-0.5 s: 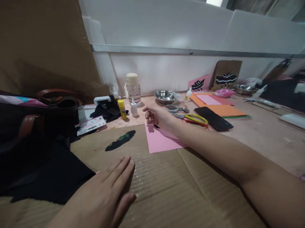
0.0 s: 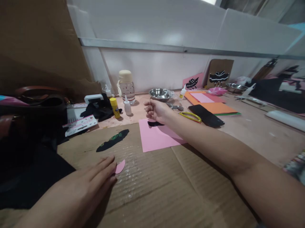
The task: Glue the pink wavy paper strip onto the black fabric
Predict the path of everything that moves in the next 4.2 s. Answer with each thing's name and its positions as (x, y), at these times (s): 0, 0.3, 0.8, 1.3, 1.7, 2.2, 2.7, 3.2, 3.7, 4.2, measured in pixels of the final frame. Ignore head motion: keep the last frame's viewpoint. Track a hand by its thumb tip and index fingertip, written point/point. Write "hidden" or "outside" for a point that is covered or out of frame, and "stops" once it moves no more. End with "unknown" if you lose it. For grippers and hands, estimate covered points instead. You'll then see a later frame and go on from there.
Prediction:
pink wavy paper strip: (119, 167) (119, 167) (93, 177) (107, 174) (114, 171) (114, 171) (113, 171) (128, 168) (131, 168) (128, 169)
clear glue bottle with yellow label: (127, 107) (127, 107) (127, 107) (127, 107) (127, 107) (127, 107) (126, 107) (120, 114) (107, 140) (115, 132)
large black fabric piece: (38, 174) (38, 174) (50, 196) (39, 195) (42, 177) stops
right hand: (144, 99)/(142, 101) (134, 109)/(130, 115) outside/(95, 183) (128, 214)/(114, 176) (127, 150)/(120, 141) (110, 96)/(111, 80) (122, 108)/(124, 105) (113, 111)/(116, 108) (96, 122)/(103, 140) (101, 123)/(112, 133)

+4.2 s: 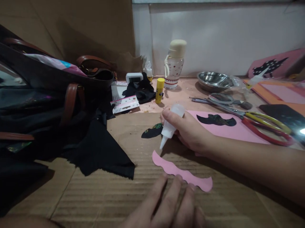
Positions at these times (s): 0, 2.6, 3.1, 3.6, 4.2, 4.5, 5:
pink wavy paper strip: (181, 174) (189, 182) (184, 176) (179, 171) stops
clear glue bottle with yellow label: (172, 125) hidden (202, 141) (169, 128) (163, 122) (170, 129) (171, 128)
left hand: (184, 210)/(196, 198) (173, 187)/(177, 168) (187, 211)/(188, 185) (184, 187)/(186, 181) (185, 190)/(186, 183) (184, 190)/(187, 182) (185, 189)/(187, 180)

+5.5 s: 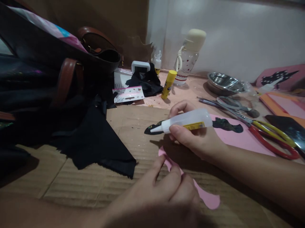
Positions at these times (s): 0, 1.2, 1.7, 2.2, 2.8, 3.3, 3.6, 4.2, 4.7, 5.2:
clear glue bottle with yellow label: (185, 122) (184, 127) (182, 128) (177, 120) (192, 126) (189, 126) (185, 129) (183, 129) (184, 130) (182, 131)
left hand: (189, 196)/(189, 185) (187, 192)/(187, 185) (189, 194)/(188, 184) (190, 195)/(190, 185) (190, 199)/(190, 187) (193, 203)/(190, 187) stops
right hand: (164, 128)/(173, 119) (168, 121)/(171, 134) (164, 122)/(171, 138) (162, 126)/(161, 116) (179, 124)/(178, 129) (172, 126)/(170, 132) (167, 128)/(168, 135) (163, 129)/(172, 140) (160, 131)/(171, 144) (158, 137)/(170, 149)

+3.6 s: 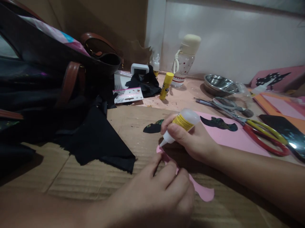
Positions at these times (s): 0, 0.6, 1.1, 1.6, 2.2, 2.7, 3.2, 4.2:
left hand: (188, 194)/(186, 182) (188, 195)/(186, 181) (188, 195)/(186, 181) (188, 196)/(187, 179) (187, 194)/(186, 179) (186, 196)/(186, 181) (180, 199)/(185, 181) (181, 204)/(184, 181)
right hand: (163, 124)/(165, 132) (160, 125)/(169, 137) (157, 128)/(168, 141) (156, 133)/(167, 145) (153, 133)/(170, 145) (153, 133)/(170, 144) (153, 137)/(170, 144) (162, 132)/(173, 143)

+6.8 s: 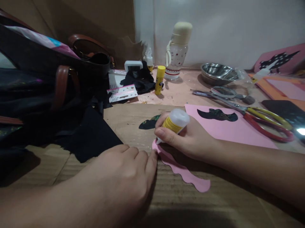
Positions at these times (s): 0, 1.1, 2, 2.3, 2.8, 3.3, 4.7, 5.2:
clear glue bottle with yellow label: (173, 124) (173, 124) (173, 125) (174, 124) (173, 127) (173, 126) (189, 143) (199, 138)
left hand: (138, 172)/(149, 167) (138, 169)/(149, 166) (139, 170)/(149, 167) (139, 169)/(151, 162) (138, 170)/(148, 167) (139, 168)/(149, 164) (162, 190)/(167, 176) (167, 190)/(173, 175)
right hand: (148, 139)/(163, 145) (148, 136)/(164, 145) (149, 135)/(164, 145) (151, 135)/(165, 145) (149, 136)/(165, 145) (150, 138)/(166, 147) (159, 162)/(168, 151) (170, 152)/(174, 144)

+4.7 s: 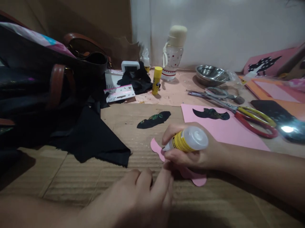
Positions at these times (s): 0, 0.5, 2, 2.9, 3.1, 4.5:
clear glue bottle with yellow label: (186, 140) (195, 135) (183, 133) (185, 135) stops
left hand: (161, 187)/(165, 173) (166, 186)/(171, 172) (166, 191)/(172, 173) (161, 189)/(174, 171) (163, 190)/(175, 171) (160, 187)/(168, 165)
right hand: (158, 159)/(167, 148) (168, 149)/(173, 141) (164, 139)/(167, 137) (165, 139)/(171, 140) (164, 140)/(169, 141) (166, 140)/(172, 141)

